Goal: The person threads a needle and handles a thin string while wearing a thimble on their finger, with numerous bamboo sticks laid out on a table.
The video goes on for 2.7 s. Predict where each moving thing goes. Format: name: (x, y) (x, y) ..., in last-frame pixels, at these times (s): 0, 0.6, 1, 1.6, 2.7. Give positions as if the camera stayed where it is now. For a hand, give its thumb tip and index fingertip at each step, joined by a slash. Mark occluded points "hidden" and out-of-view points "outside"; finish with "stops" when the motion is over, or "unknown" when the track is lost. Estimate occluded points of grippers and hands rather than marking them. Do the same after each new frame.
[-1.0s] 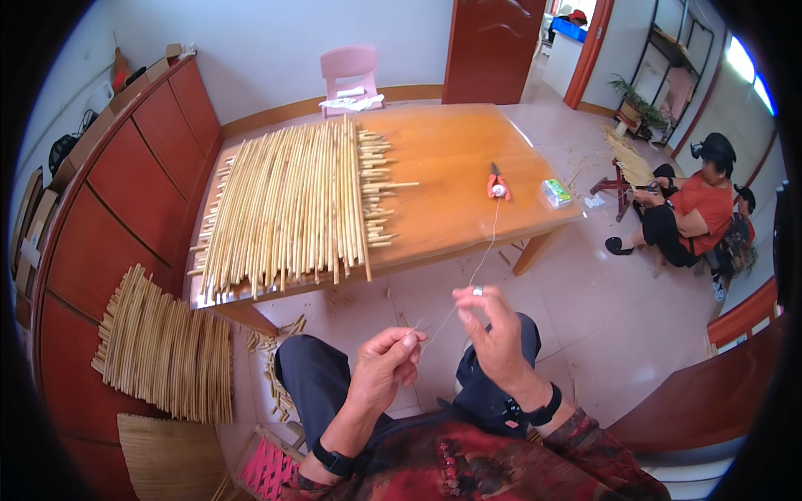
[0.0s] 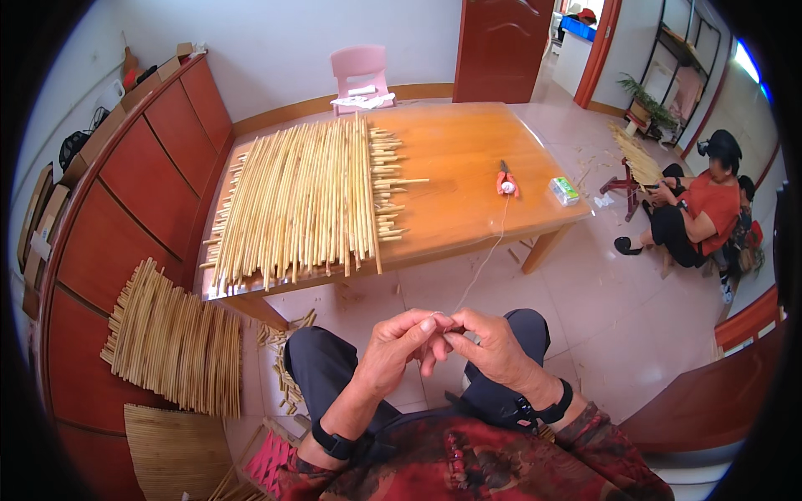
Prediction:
thin white string: (466, 293) (469, 296) (461, 305) (454, 310) (457, 302)
metal sewing needle: hidden (431, 321) hidden hidden (406, 304)
left hand: (428, 319)/(446, 320) (417, 317)/(424, 312) (410, 314)/(418, 312) (397, 309)/(415, 315) (355, 323)/(366, 324)
right hand: (451, 336)/(448, 321) (448, 333)/(443, 318) (437, 344)/(426, 330) (426, 347)/(419, 342) (475, 315)/(478, 313)

